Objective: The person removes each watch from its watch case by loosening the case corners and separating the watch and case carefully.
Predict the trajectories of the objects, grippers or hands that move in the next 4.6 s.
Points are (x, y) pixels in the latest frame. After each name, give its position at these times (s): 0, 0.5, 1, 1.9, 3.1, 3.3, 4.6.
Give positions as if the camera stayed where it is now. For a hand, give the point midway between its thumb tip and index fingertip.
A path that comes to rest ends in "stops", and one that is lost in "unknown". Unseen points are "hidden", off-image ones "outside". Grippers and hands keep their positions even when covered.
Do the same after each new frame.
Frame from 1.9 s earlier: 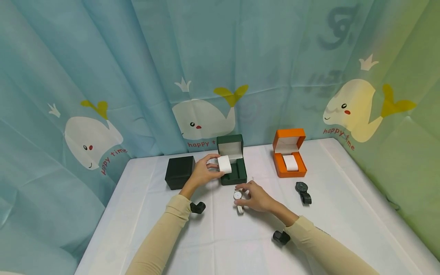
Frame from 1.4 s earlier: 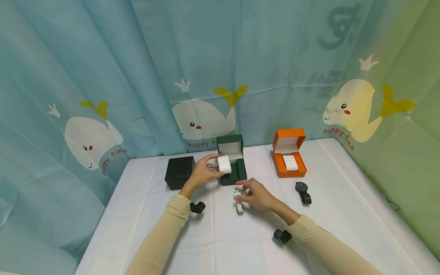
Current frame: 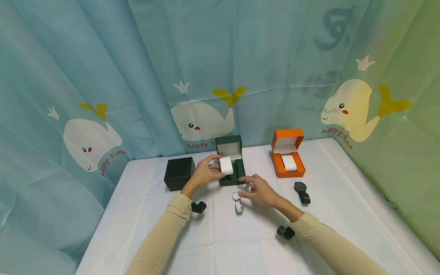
right hand: (239, 187) (240, 187) (243, 187) (246, 184) (249, 183) (248, 183) (245, 177)

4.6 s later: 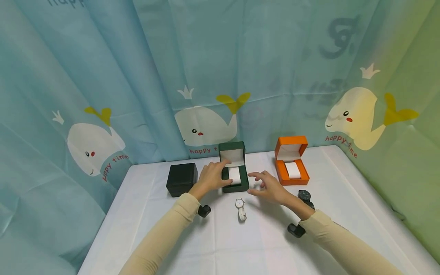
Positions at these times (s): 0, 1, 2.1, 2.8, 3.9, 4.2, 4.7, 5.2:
left hand: (232, 172) (209, 169) (176, 174) (173, 177) (171, 181) stops
right hand: (248, 184) (241, 181) (215, 179) (198, 176) (185, 177) stops

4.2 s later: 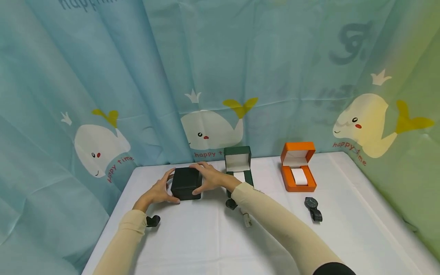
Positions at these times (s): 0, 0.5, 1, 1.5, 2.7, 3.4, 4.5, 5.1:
right hand: (191, 180) (190, 181) (190, 181) (190, 181) (189, 178) (190, 169) (195, 158) (196, 156)

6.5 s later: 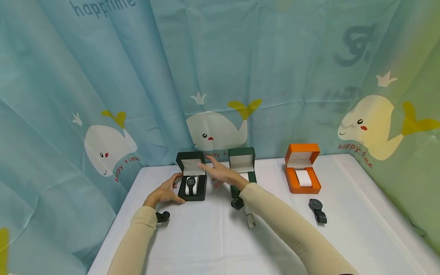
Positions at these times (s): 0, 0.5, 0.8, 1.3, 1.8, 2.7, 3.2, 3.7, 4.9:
right hand: (201, 160) (201, 165) (200, 169) (198, 178) (198, 183) stops

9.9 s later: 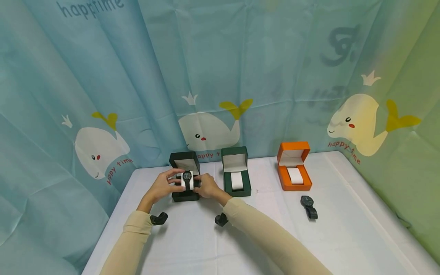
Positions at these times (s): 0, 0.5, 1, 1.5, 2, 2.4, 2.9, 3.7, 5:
right hand: (193, 185) (193, 180) (193, 174) (193, 167) (190, 170) (188, 172) (187, 174) (189, 176) (190, 178)

